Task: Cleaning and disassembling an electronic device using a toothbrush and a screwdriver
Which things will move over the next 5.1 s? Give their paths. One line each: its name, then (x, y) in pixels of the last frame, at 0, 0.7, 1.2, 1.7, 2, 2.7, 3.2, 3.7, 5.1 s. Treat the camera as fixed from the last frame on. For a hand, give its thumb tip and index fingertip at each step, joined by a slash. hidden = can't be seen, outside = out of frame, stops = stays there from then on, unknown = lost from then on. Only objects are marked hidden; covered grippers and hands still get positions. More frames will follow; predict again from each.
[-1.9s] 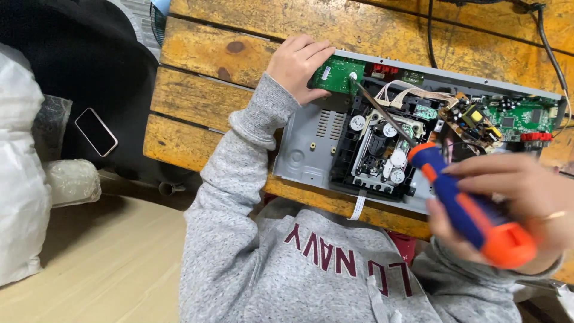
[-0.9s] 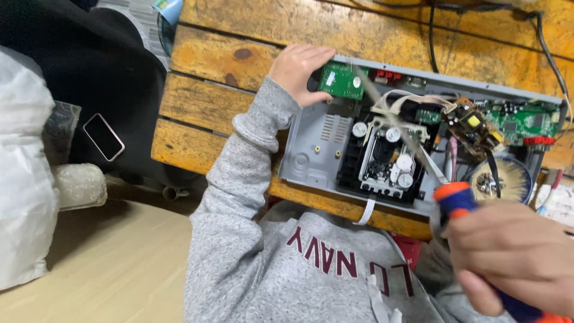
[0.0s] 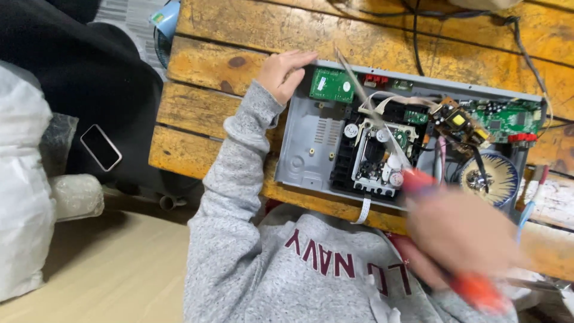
blue and orange screwdriver: (418, 184) (425, 165) (408, 163) (372, 203) (379, 212) (366, 211) (448, 167) (459, 145) (563, 313)
left hand: (304, 72)/(319, 55) (328, 101)/(322, 60) (308, 65)/(310, 58) (302, 59)/(308, 55) (301, 62)/(308, 58) (302, 64)/(308, 60) (308, 67)/(309, 61) (309, 69)/(307, 62) (283, 60)/(283, 53)
right hand: (416, 268)/(445, 267) (429, 222)/(450, 228) (406, 213)/(421, 222) (410, 272)/(405, 296) (445, 278)/(450, 288) (380, 280)/(398, 272) (463, 223)/(471, 235) (462, 192)/(480, 197) outside

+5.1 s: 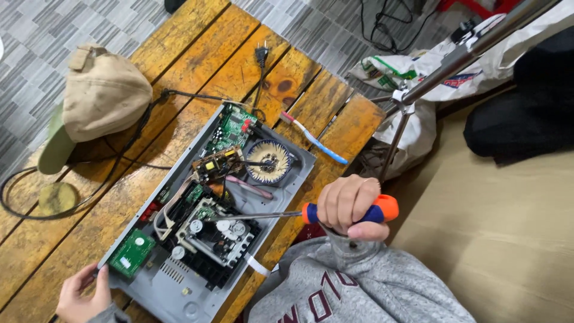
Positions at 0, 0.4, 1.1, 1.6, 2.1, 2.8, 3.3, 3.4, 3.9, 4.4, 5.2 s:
blue and orange screwdriver: (311, 214) (317, 216) (350, 213) (329, 214) (241, 215) (320, 210) (336, 211) (336, 205) (344, 198) (303, 188) (289, 178)
left hand: (101, 265)/(93, 263) (103, 264)/(93, 261) (102, 263)/(92, 260) (105, 263)/(97, 260) (114, 263)/(103, 259) (115, 280)/(97, 273) (206, 287)/(190, 278) (210, 283)/(197, 274) (216, 267)/(216, 269) (217, 266)/(217, 267) (223, 261)/(223, 262)
right hand: (348, 233)/(356, 222) (355, 231)/(361, 220) (381, 234)/(392, 224) (342, 230)/(355, 222) (211, 238)/(226, 230) (337, 234)/(346, 228) (359, 225)/(340, 201) (359, 217)/(341, 198) (386, 207)/(362, 190) (344, 178)/(318, 178) (317, 162)/(299, 166)

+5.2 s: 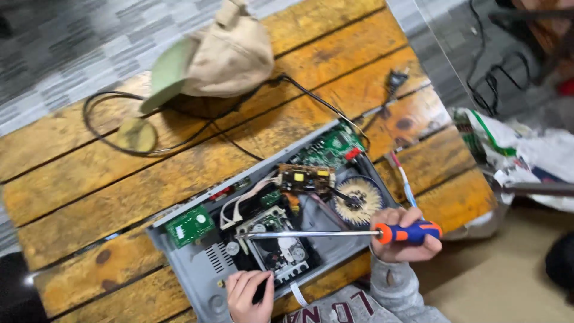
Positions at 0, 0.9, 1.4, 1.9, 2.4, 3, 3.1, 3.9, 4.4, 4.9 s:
blue and orange screwdriver: (384, 233) (354, 232) (298, 261) (303, 257) (353, 239) (338, 258) (331, 262) (338, 259) (317, 253) (356, 185)
left hand: (270, 271)/(270, 273) (269, 271)/(269, 274) (276, 290)/(256, 270) (297, 262)/(293, 245) (193, 263)/(193, 269) (221, 200)/(202, 195) (224, 199)/(205, 193) (217, 205)/(205, 196) (217, 216)/(192, 226) (216, 194)/(196, 186)
right hand: (428, 236)/(401, 227) (390, 255)/(374, 233) (320, 292)/(311, 270) (329, 289)/(322, 271) (407, 304)/(383, 257) (373, 297)/(362, 273) (363, 300)/(353, 277) (372, 302)/(363, 271) (342, 286)/(339, 263) (402, 211)/(386, 177)

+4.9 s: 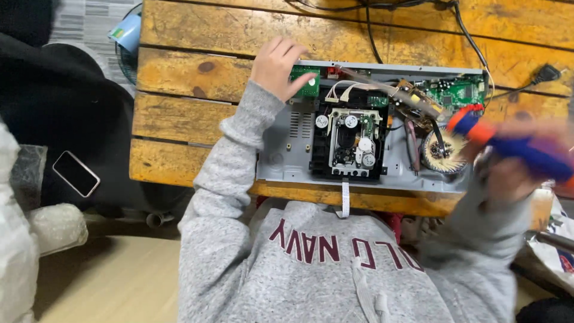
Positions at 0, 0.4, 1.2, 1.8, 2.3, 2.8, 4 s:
blue and orange screwdriver: (466, 123) (451, 47) (453, 41) (436, 34) (488, 160) (513, 220) (452, 218)
left hand: (318, 74)/(307, 56) (316, 72)/(312, 58) (314, 71)/(311, 58) (315, 71)/(312, 58) (313, 73)/(315, 64) (334, 184)/(333, 174) (323, 164)/(311, 170)
right hand: (502, 160)/(499, 131) (510, 41)/(504, 21) (511, 39)/(506, 15) (488, 28)/(478, 4) unknown

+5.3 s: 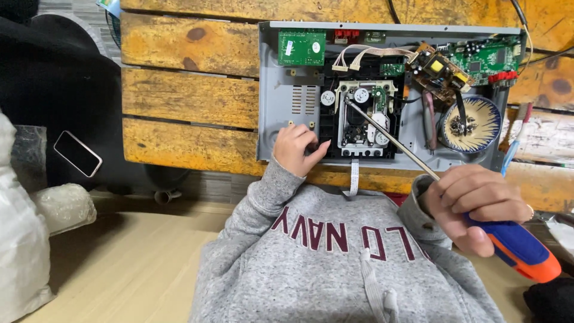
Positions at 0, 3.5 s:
blue and orange screwdriver: (444, 184) (398, 68)
left hand: (330, 142)/(314, 148) (385, 90)/(372, 101)
right hand: (471, 228)/(476, 218) (531, 13)/(426, 51)

